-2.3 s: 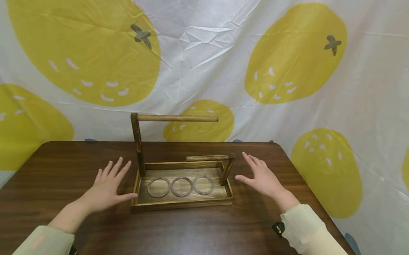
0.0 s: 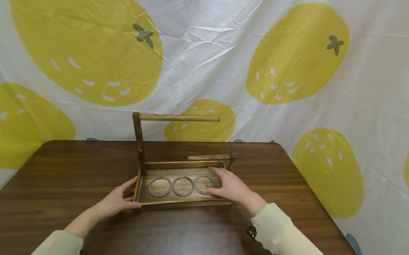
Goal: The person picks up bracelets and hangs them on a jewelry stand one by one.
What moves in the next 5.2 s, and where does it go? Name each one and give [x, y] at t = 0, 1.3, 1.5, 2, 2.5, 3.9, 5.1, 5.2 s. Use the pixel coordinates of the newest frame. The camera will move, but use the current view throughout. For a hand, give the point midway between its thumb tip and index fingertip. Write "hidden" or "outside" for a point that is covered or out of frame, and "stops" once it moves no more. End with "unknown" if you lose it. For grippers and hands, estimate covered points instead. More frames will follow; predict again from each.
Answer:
translucent pale lilac bangle: [204, 185] [204, 185] [204, 185] [202, 185] [203, 184] [206, 183] [213, 177] [213, 176]
right hand: [209, 176] [200, 179] [201, 180] [202, 180] [202, 179] [205, 178] [211, 170] [211, 169]

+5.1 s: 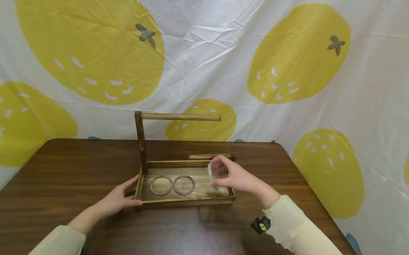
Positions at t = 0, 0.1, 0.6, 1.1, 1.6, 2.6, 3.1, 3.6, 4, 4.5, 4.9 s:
translucent pale lilac bangle: [213, 176] [214, 175] [217, 165] [219, 155] [223, 145] [224, 134] [223, 129] [221, 126] [220, 124] [220, 121] [220, 119]
right hand: [212, 169] [212, 168] [216, 159] [219, 148] [224, 139] [225, 128] [224, 123] [222, 121] [221, 119] [220, 117] [220, 115]

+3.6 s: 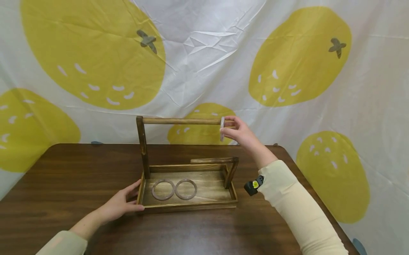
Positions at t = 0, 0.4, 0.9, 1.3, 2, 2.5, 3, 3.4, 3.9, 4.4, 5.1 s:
translucent pale lilac bangle: [222, 129] [221, 127] [221, 124] [221, 123] [216, 122] [213, 120] [208, 118] [204, 116] [195, 116] [188, 116] [176, 118]
right hand: [224, 124] [222, 122] [221, 121] [221, 118] [216, 118] [213, 116] [208, 115] [204, 114] [196, 115] [189, 115] [177, 116]

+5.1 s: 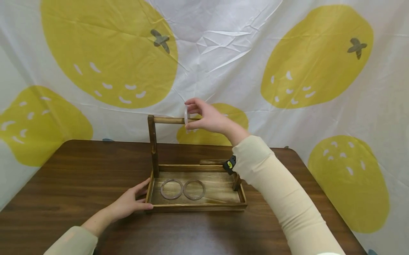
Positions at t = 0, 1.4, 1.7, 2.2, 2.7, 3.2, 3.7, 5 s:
translucent pale lilac bangle: [187, 118] [176, 125] stops
right hand: [188, 116] [178, 124] [178, 127] [176, 126] [179, 121] [188, 135] [192, 155] [190, 185]

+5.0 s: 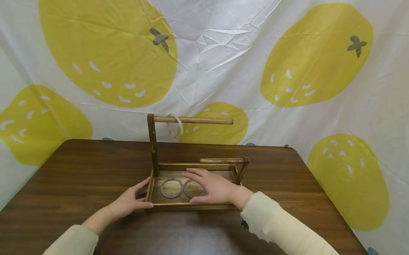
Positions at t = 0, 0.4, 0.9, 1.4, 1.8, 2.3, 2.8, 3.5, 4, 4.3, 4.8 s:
translucent pale lilac bangle: [194, 188] [194, 188] [194, 188] [194, 188] [194, 188] [192, 188] [190, 186] [186, 186] [182, 186] stops

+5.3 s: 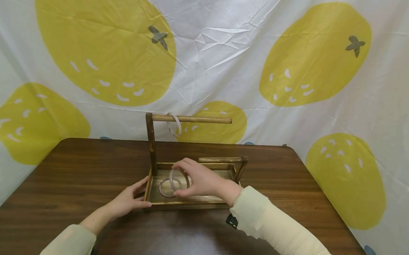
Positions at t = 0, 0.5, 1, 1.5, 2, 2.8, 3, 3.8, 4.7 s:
translucent pale lilac bangle: [179, 181] [182, 175] [186, 170] [192, 163] [198, 158] [210, 154] [214, 151] [225, 145] [234, 138]
right hand: [178, 177] [180, 173] [185, 167] [191, 160] [197, 155] [209, 149] [213, 147] [224, 141] [233, 133]

